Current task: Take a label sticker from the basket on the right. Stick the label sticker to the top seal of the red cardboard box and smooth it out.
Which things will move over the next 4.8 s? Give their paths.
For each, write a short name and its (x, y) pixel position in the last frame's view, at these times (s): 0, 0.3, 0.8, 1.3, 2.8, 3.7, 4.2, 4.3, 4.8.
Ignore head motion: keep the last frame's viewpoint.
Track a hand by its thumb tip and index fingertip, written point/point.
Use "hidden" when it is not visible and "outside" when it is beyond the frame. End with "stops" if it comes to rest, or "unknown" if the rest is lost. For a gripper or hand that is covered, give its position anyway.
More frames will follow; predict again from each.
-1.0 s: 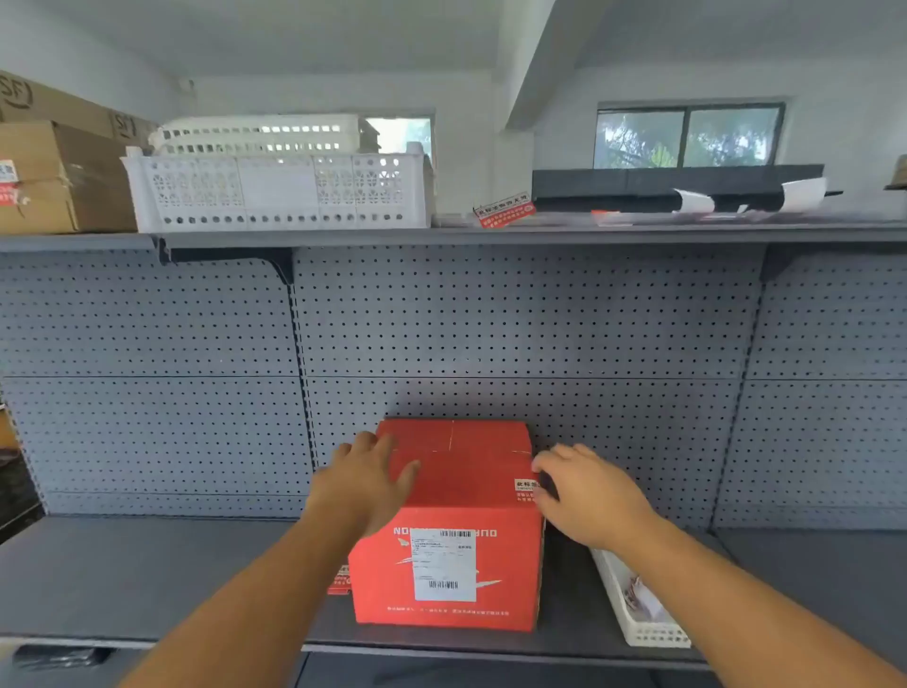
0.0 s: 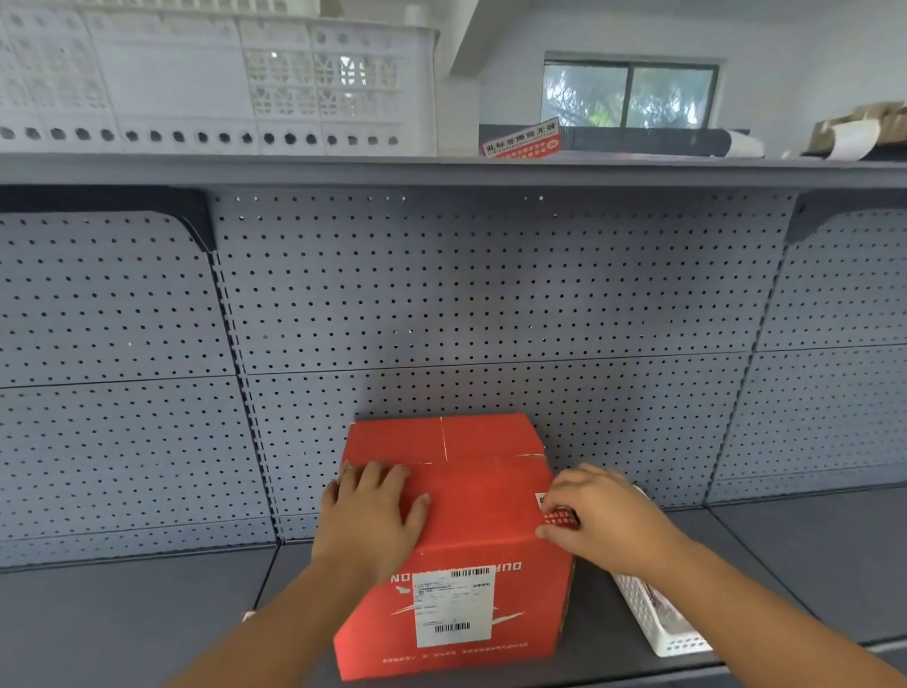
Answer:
red and white label sticker: (557, 512) (558, 512) (556, 510) (555, 502) (622, 473) (473, 445) (474, 445) (472, 445) (461, 436)
left hand: (426, 491)/(409, 471) (424, 491)/(408, 473) (425, 492)/(409, 472) (424, 494)/(409, 475) (421, 498)/(409, 475) (469, 436)/(476, 458) (453, 443)/(458, 449) (450, 442)/(456, 447) (432, 430)/(439, 442)
right hand: (533, 528)/(537, 507) (537, 528)/(540, 513) (545, 517)/(552, 522) (563, 509)/(573, 520) (632, 482)/(647, 510) (485, 462)/(493, 470) (492, 438)/(493, 437) (493, 437)/(496, 439) (486, 419)/(491, 442)

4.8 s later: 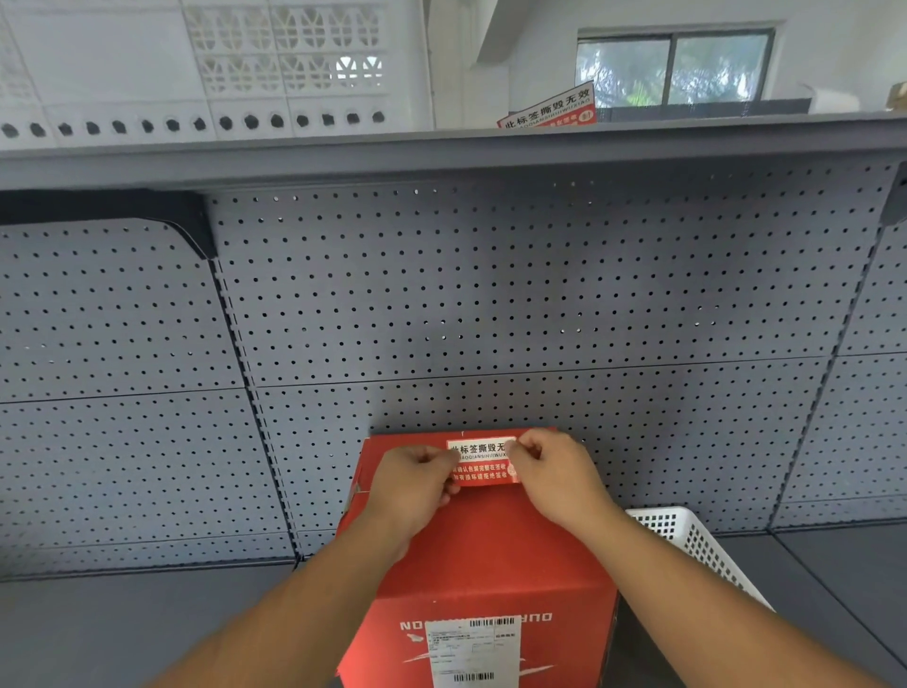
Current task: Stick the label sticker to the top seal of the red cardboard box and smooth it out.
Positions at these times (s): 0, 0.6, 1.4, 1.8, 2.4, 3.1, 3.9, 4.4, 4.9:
red and white label sticker: (482, 461) (474, 477) (473, 484) (472, 484) (478, 485) (479, 481) (471, 485) stops
left hand: (449, 453)/(456, 466) (443, 464)/(428, 491) (447, 473)/(430, 489) (431, 473)/(439, 470) (481, 497)/(479, 455) (470, 513)/(480, 465) (468, 520)/(470, 476) (471, 528)/(463, 483) (466, 529)/(445, 497)
right hand: (510, 441)/(516, 469) (498, 456)/(516, 485) (496, 465)/(512, 484) (508, 468)/(506, 468) (487, 489)/(481, 458) (492, 499)/(479, 471) (489, 510)/(479, 474) (494, 514)/(488, 479) (510, 514)/(511, 495)

